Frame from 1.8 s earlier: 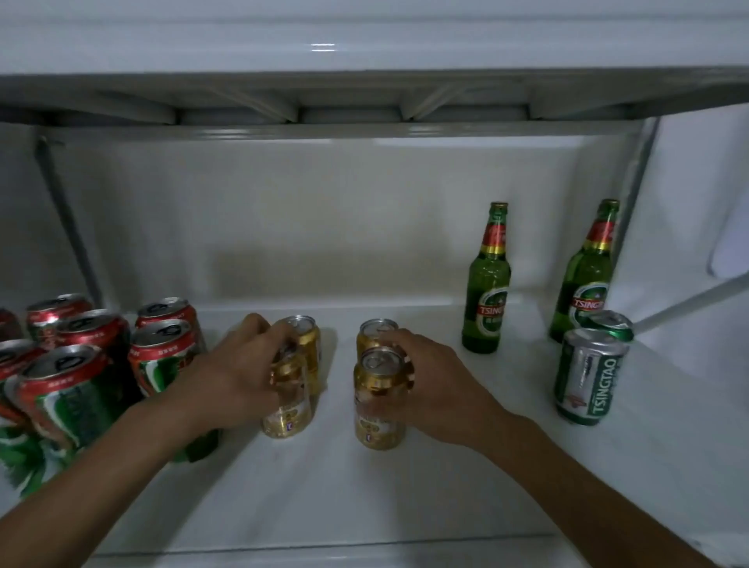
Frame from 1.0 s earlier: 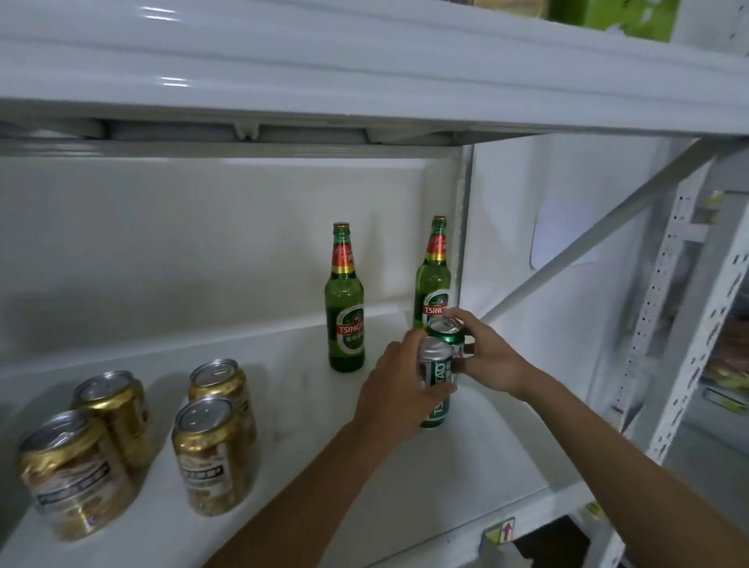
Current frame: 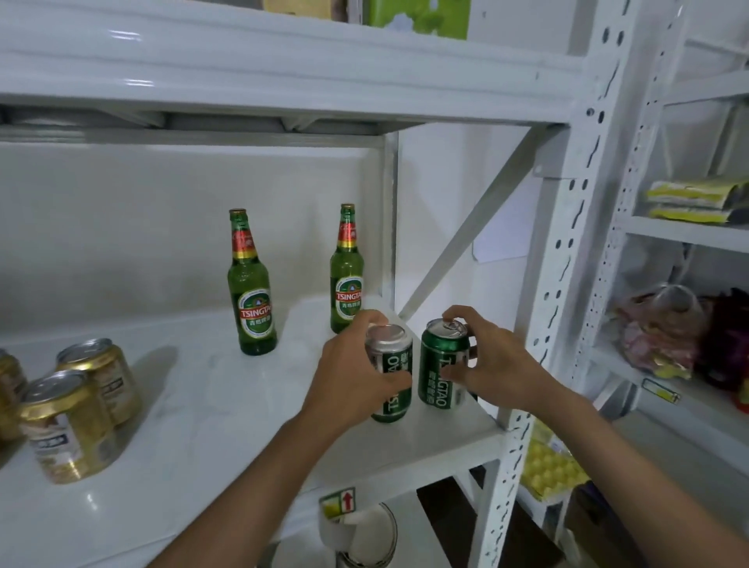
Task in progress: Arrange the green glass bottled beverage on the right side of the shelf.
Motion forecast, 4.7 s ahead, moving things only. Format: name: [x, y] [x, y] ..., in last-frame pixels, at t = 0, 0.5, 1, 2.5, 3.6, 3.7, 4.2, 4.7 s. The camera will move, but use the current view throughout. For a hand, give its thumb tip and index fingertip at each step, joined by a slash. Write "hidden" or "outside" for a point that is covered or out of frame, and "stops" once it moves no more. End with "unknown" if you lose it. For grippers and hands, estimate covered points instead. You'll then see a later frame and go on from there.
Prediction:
green glass Tsingtao bottle: [250, 296] [250, 296] [250, 296] [253, 297] [192, 363] [194, 364] [201, 362] [210, 376]
green glass Tsingtao bottle: [346, 279] [346, 279] [346, 279] [346, 280] [250, 345] [253, 348] [248, 349] [191, 337]
green and silver Tsingtao can: [390, 372] [391, 383] [394, 386] [405, 389] [405, 389] [405, 389] [405, 389] hidden
green Tsingtao can: [444, 363] [436, 377] [434, 376] [465, 395] [465, 395] [465, 395] [465, 395] hidden
left hand: [407, 376]/[390, 325] [410, 389]/[396, 338] [414, 385]/[403, 336] [265, 244]/[250, 255] [188, 290]/[177, 290] [186, 289]/[176, 291] [197, 306]/[183, 287] outside
right hand: [443, 371]/[442, 319] [451, 393]/[439, 330] [461, 379]/[429, 312] [330, 239]/[341, 239] [221, 284]/[241, 279] [227, 285]/[241, 282] [219, 288]/[236, 279] outside

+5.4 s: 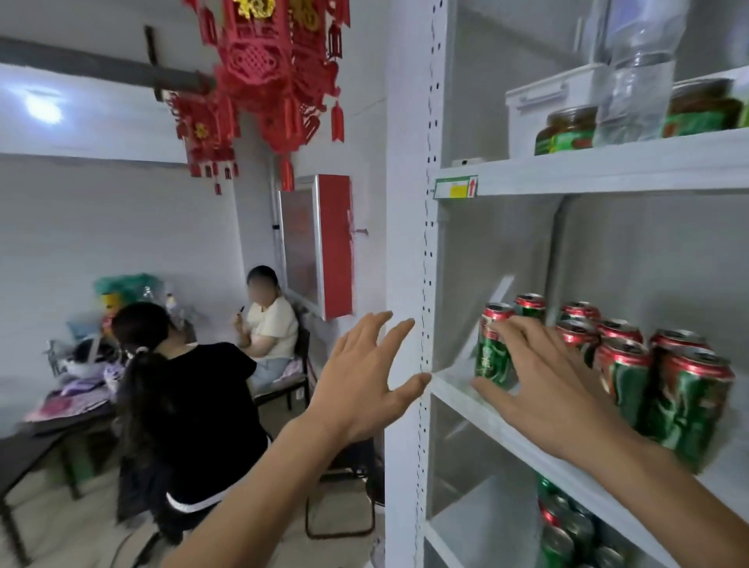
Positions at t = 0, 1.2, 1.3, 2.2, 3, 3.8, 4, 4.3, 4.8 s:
tall green and red can: [576, 338] [576, 338] [576, 338] [548, 360] [511, 341] [502, 334] [510, 342] stops
tall green and red can: [623, 379] [623, 379] [623, 379] [623, 379] [623, 379] [623, 379] [604, 393] [589, 385] [553, 365]
left hand: [428, 368]/[412, 311] [430, 305]/[433, 275] [451, 303]/[455, 275] [504, 317]/[512, 299] [499, 334]/[513, 300] [513, 295]/[523, 284] [533, 332]/[552, 309] [527, 334]/[546, 308] [523, 336]/[547, 310]
right hand: [471, 372]/[490, 312] [446, 313]/[465, 287] [465, 310]/[480, 286] [550, 323]/[574, 321] [509, 331]/[527, 308] [560, 331]/[600, 315] [567, 357]/[613, 330] [563, 364]/[582, 334] [550, 347]/[551, 323]

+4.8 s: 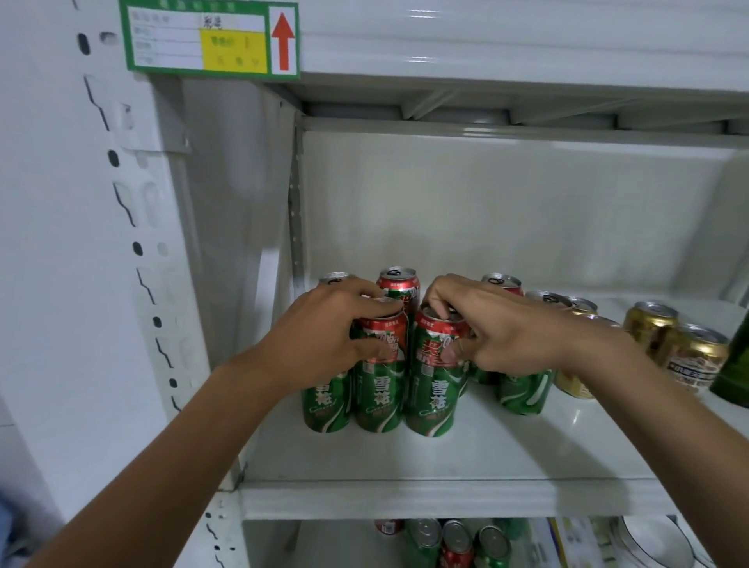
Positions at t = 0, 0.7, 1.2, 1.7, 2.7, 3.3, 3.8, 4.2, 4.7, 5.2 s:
tall green and red can: [529, 369] [529, 369] [552, 359] [516, 389] [495, 369] stops
tall green and red can: [335, 280] [335, 280] [335, 280] [335, 280] [335, 280] [344, 292] [335, 292] [341, 294] hidden hidden
tall green and red can: [399, 288] [399, 288] [399, 288] [399, 288] [399, 288] [401, 283] [392, 286] [382, 288] stops
left hand: [392, 350]/[401, 297] [393, 333]/[406, 293] [393, 341]/[401, 300] [408, 360]/[402, 302] [362, 264]/[366, 258] [362, 283]/[341, 279] [355, 287]/[326, 282] [353, 275]/[331, 281] [361, 272]/[356, 282] [484, 269]/[480, 270]
right hand: [447, 354]/[453, 323] [511, 282]/[523, 270] [521, 336]/[555, 306] [524, 364]/[519, 333] [528, 265]/[516, 260] [397, 295]/[386, 269] [378, 292]/[386, 280] [366, 293]/[379, 281] [367, 267]/[374, 286] [520, 271]/[487, 268]

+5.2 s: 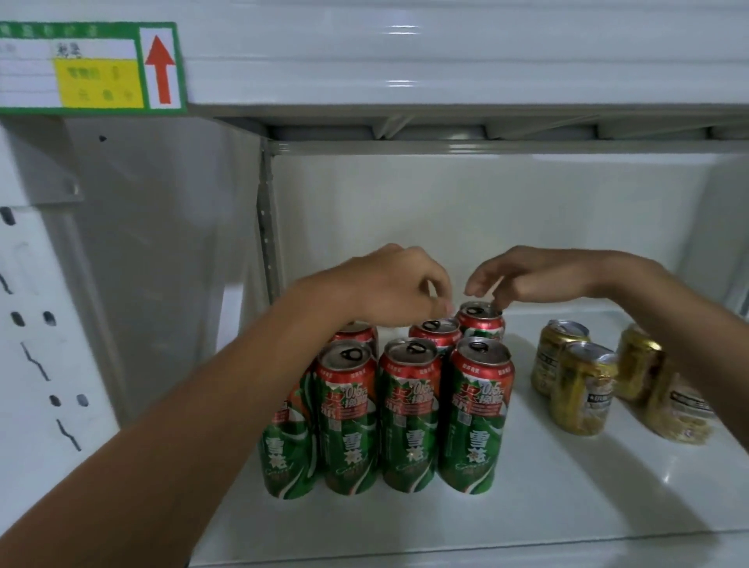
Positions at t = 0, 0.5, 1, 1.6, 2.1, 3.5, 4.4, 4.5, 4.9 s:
gold beer can: [584, 388] [584, 388] [584, 388] [584, 388] [584, 388] [592, 388] [628, 411] stops
gold beer can: [683, 404] [683, 404] [683, 404] [683, 404] [683, 404] [721, 396] [684, 413] stops
gold beer can: [557, 355] [557, 355] [557, 355] [557, 355] [557, 355] [557, 355] [557, 355] [557, 355] [651, 344]
tall green and red can: [435, 334] [432, 331] [407, 327] [409, 328] [405, 330] [419, 325] stops
tall green and red can: [480, 321] [482, 319] [458, 324] [460, 342] stops
left hand: [456, 304]/[454, 303] [450, 342]/[465, 327] [422, 329]/[436, 318] [436, 305]/[433, 307] [421, 311]/[422, 320] [625, 386]/[595, 351] [605, 317]/[601, 306] [608, 333]/[588, 308] [573, 351]/[590, 329]
right hand: [499, 301]/[464, 297] [483, 340]/[464, 306] [476, 341]/[441, 312] [479, 323]/[456, 303] [496, 315]/[448, 335] [689, 398]/[703, 345] [666, 337]/[658, 302] [645, 346]/[636, 308] [642, 351]/[634, 342]

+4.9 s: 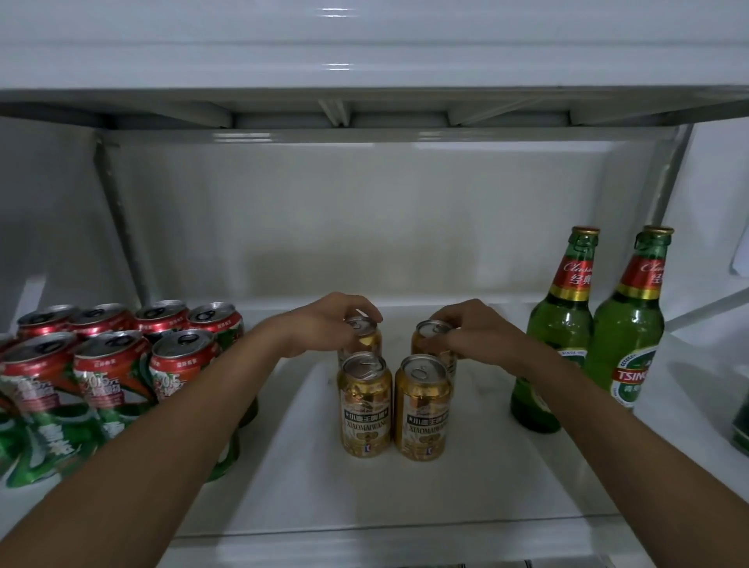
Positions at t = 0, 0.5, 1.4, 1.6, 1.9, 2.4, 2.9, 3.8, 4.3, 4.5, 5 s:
gold beer can: [433, 343] [425, 341] [408, 346] [408, 346] [408, 358] stops
green glass Tsingtao bottle: [557, 340] [557, 340] [557, 340] [557, 340] [557, 340] [557, 340] [546, 347] [515, 336] [514, 330] stops
green glass Tsingtao bottle: [626, 336] [626, 336] [626, 336] [626, 336] [626, 336] [626, 336] [631, 345] [571, 335] [579, 323] stops
green and silver Tsingtao can: [742, 422] [742, 422] [742, 422] [742, 422] [742, 422] [742, 422] [742, 422] [742, 422] [742, 422] [742, 422] [730, 402]
left hand: [353, 344]/[380, 322] [378, 339]/[384, 311] [383, 330]/[384, 320] [382, 329]/[384, 325] [378, 293]/[388, 301] [572, 295]/[560, 250] [599, 359]/[557, 297] [547, 344]/[509, 293] [565, 320]/[525, 264] [686, 336]/[685, 306] outside
right hand: [417, 344]/[423, 336] [405, 346]/[421, 333] [413, 335]/[403, 336] [415, 336]/[404, 335] [453, 319]/[437, 311] outside [640, 371]/[642, 320] [563, 365]/[565, 333] [584, 363]/[585, 315] outside outside

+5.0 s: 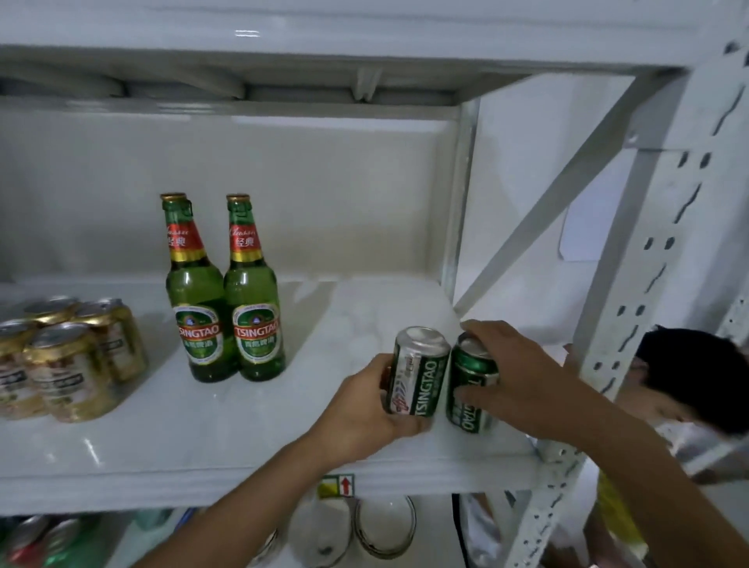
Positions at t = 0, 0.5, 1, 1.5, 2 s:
green and silver Tsingtao can: [417, 372] [367, 333] [345, 356] [345, 351] [346, 345]
green Tsingtao can: [472, 383] [448, 365] [399, 357] [391, 354] [389, 347]
left hand: [433, 429]/[411, 366] [357, 347]/[344, 302] [347, 355]/[365, 307] [350, 350]/[361, 293] [353, 344]/[348, 284]
right hand: [451, 391]/[456, 328] [430, 363]/[437, 327] [385, 366]/[388, 324] [390, 350]/[388, 322] [384, 347]/[383, 316]

